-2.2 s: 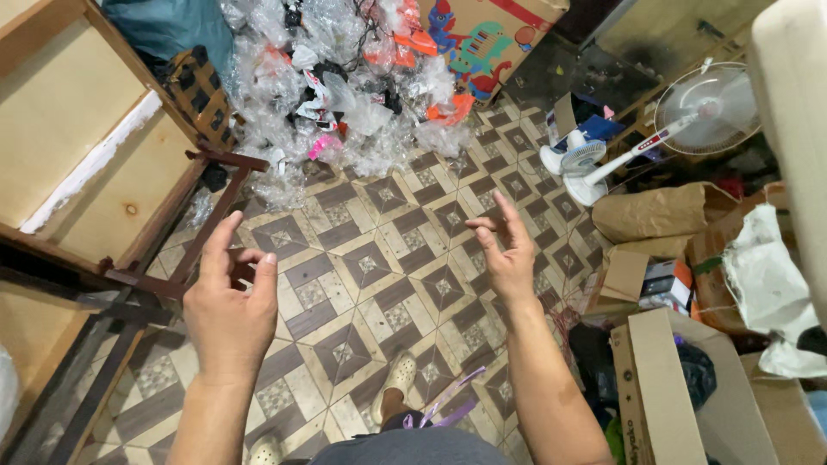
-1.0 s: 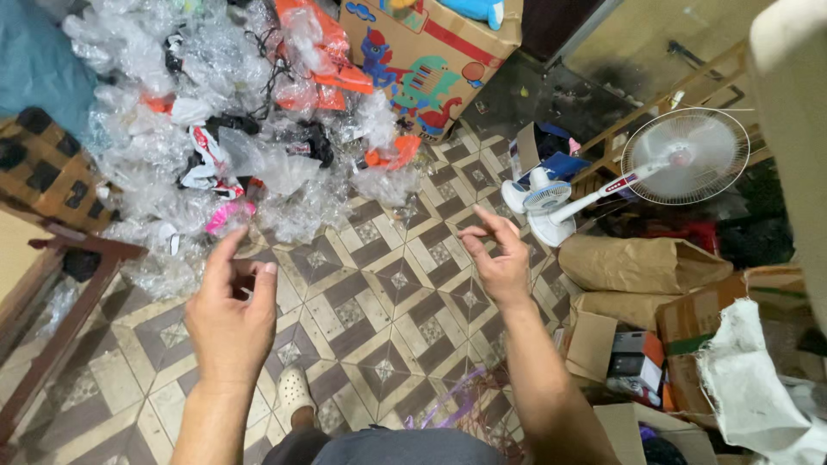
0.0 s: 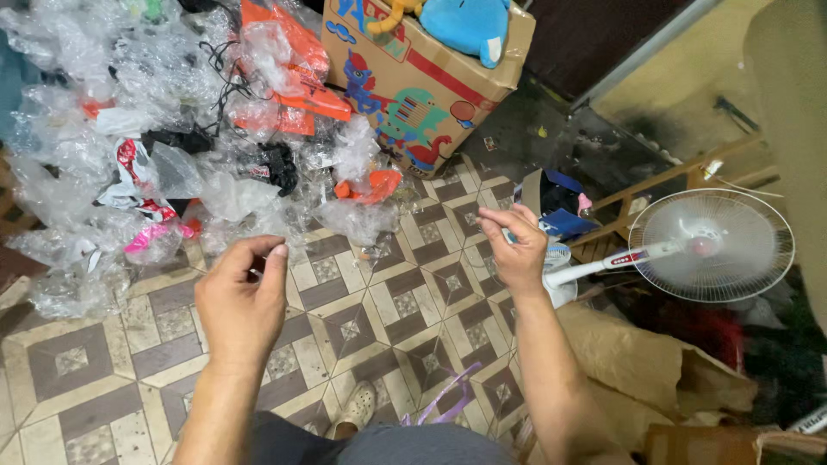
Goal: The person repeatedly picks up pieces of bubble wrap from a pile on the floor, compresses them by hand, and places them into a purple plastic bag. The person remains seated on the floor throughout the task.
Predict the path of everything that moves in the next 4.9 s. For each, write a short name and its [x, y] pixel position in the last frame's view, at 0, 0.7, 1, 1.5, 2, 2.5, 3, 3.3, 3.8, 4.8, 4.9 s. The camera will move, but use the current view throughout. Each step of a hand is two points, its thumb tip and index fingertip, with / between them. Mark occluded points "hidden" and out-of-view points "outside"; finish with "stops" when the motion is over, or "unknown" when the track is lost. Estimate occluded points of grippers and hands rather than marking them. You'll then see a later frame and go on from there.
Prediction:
crumpled clear bubble wrap: [359, 220] [359, 220] [359, 220] [359, 220] [359, 220] [359, 220] [359, 220] [359, 220] [325, 204] [346, 202] [346, 205]
orange plastic scrap: [371, 187] [371, 187] [371, 187] [371, 187] [371, 187] [371, 187] [371, 157] [368, 167] [375, 237] stops
left hand: [280, 248]/[271, 235] [361, 155]/[350, 139] [364, 118]/[356, 104] [376, 118]/[369, 115] [383, 152]/[376, 148] [341, 196]/[335, 194] [318, 199]/[315, 200] [327, 194]/[309, 187] [305, 194]/[289, 186] [326, 205]/[304, 184] [329, 209]/[306, 184]
right hand: [485, 219]/[490, 203] [510, 147]/[513, 133] [497, 120]/[499, 106] [478, 93]/[476, 82] [456, 110]/[453, 97] [387, 172]/[380, 151] [367, 189]/[350, 173] [358, 174]/[348, 175] [333, 196]/[331, 171] [358, 218]/[354, 207] [360, 215]/[354, 206]

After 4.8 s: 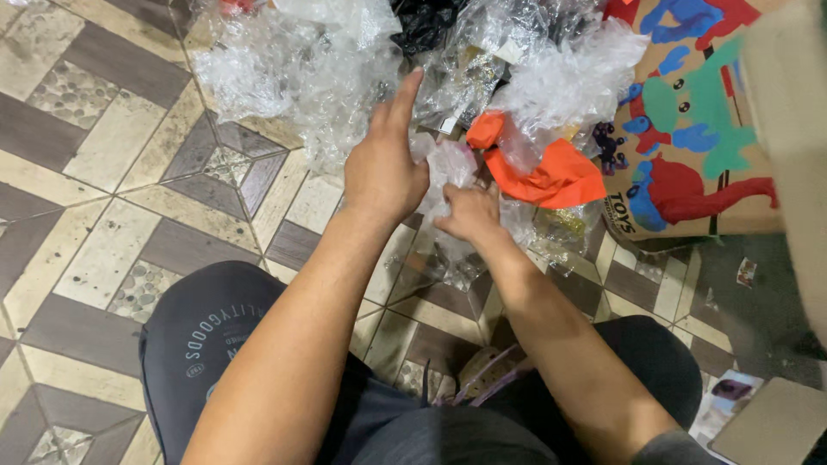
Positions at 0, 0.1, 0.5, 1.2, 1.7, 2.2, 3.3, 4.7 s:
crumpled clear bubble wrap: [446, 178] [447, 186] [562, 123] hidden hidden hidden hidden hidden
left hand: [410, 165]/[412, 77] [409, 176]/[415, 82] [412, 203]/[360, 80] outside/[483, 274] unknown
right hand: [438, 224]/[450, 202] [446, 225]/[452, 203] [535, 199]/[574, 99] unknown

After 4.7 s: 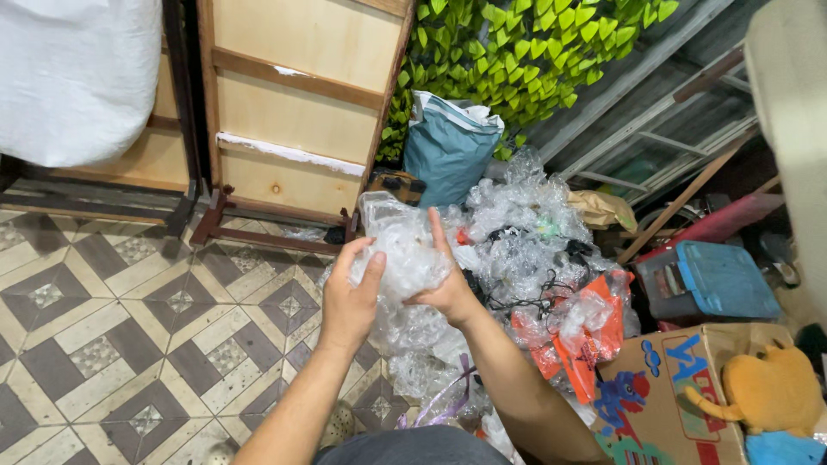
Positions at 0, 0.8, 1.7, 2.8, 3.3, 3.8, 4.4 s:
crumpled clear bubble wrap: [404, 258] [297, 193] [281, 110] [81, 11] outside outside outside
small clear plastic scrap: hidden hidden [56, 86] outside outside outside outside
left hand: [380, 257]/[373, 241] [275, 191]/[276, 170] [90, 88]/[48, 29] outside outside outside outside
right hand: [405, 307]/[426, 222] [301, 230]/[317, 162] [270, 144]/[322, 64] [71, 39]/outside outside outside outside

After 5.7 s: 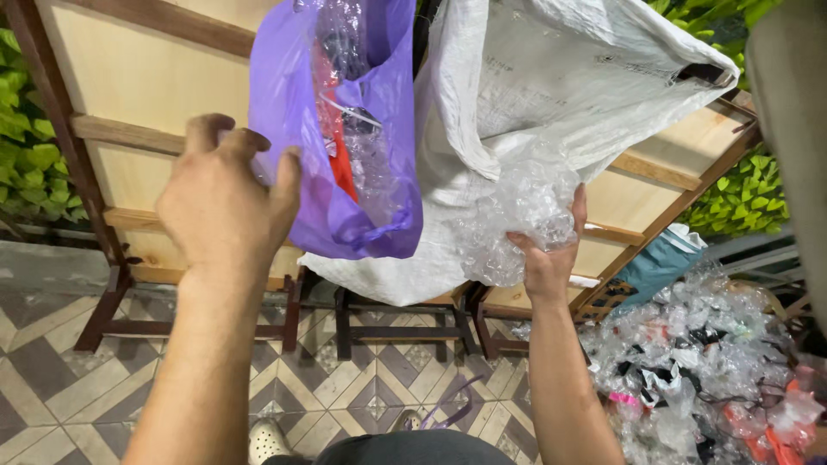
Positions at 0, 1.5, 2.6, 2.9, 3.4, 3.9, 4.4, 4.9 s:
crumpled clear bubble wrap: [519, 213] [339, 98] [347, 164] [309, 166] [346, 174] [277, 147] [342, 176] [340, 164]
purple plastic bag: [336, 136] [322, 120] [327, 122] [328, 135] [329, 132] [322, 131] [346, 140] [337, 157]
left hand: [290, 152]/[262, 144] [258, 154]/[252, 139] [274, 135]/[232, 97] [399, 164]/[397, 99] [388, 210]/[389, 207] [351, 161]/[370, 155] [351, 222]/[352, 210] [323, 230]/[337, 202]
right hand: [504, 234]/[581, 181] [317, 147]/[340, 92] [365, 204]/[387, 134] [360, 254]/[361, 205] [397, 217]/[406, 209] [371, 206]/[385, 205] [368, 221]/[379, 220] [399, 263]/[428, 241]

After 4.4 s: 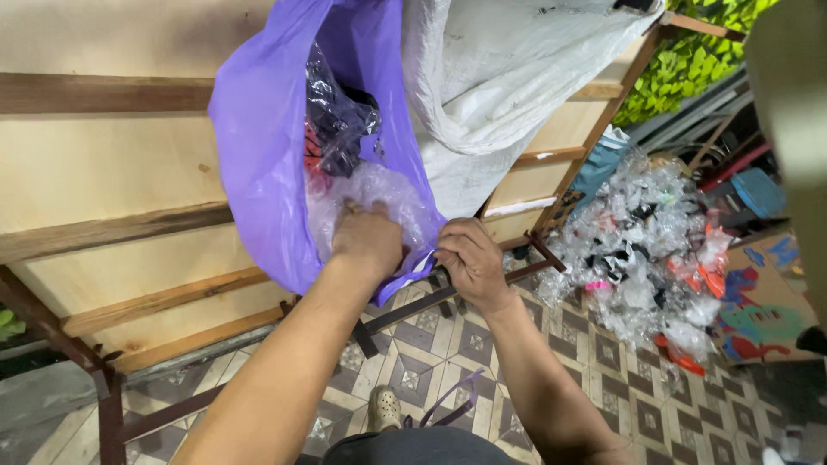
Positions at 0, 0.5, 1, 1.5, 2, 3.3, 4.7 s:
purple plastic bag: [320, 155] [313, 173] [313, 173] [313, 173] [313, 173] hidden hidden
left hand: [393, 249]/[384, 234] [432, 286]/[441, 257] [482, 353]/[477, 345] [561, 371]/[560, 351] [572, 344]/[575, 317] [684, 310]/[680, 298] [720, 232]/[717, 218]
right hand: [431, 249]/[442, 245] [473, 277]/[488, 247] [568, 366]/[580, 356] [676, 422]/[704, 404] [690, 424]/[718, 409] [759, 372]/[772, 361] [776, 279]/[786, 271]

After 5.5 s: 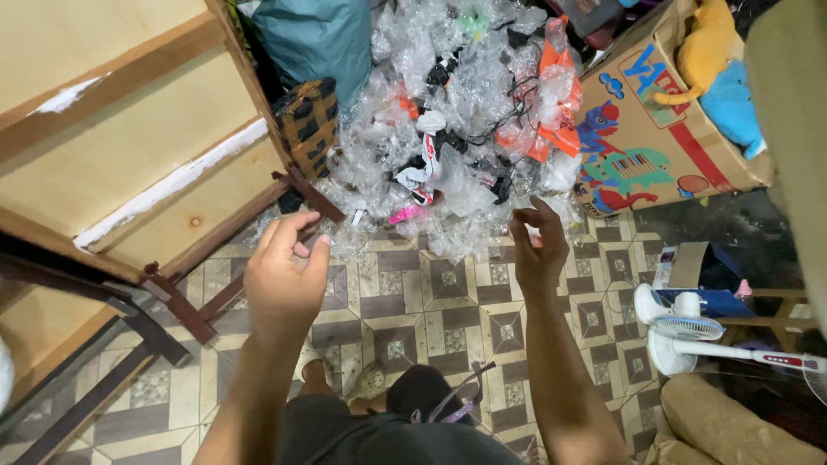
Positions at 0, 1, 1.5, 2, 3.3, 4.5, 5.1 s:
crumpled clear plastic wrap: [351, 235] [351, 235] [351, 235] [351, 235] [364, 215] [439, 193] [449, 200]
left hand: [323, 239]/[314, 218] [391, 187]/[387, 182] [368, 217]/[365, 217] [377, 221]/[372, 218] [362, 217]/[352, 208] [429, 196]/[403, 165] [456, 203]/[440, 174]
right hand: [517, 221]/[530, 204] [467, 172]/[467, 159] [399, 214]/[395, 206] [388, 224]/[382, 221] [394, 229]/[389, 218] [483, 164]/[466, 154] [477, 176]/[468, 154]

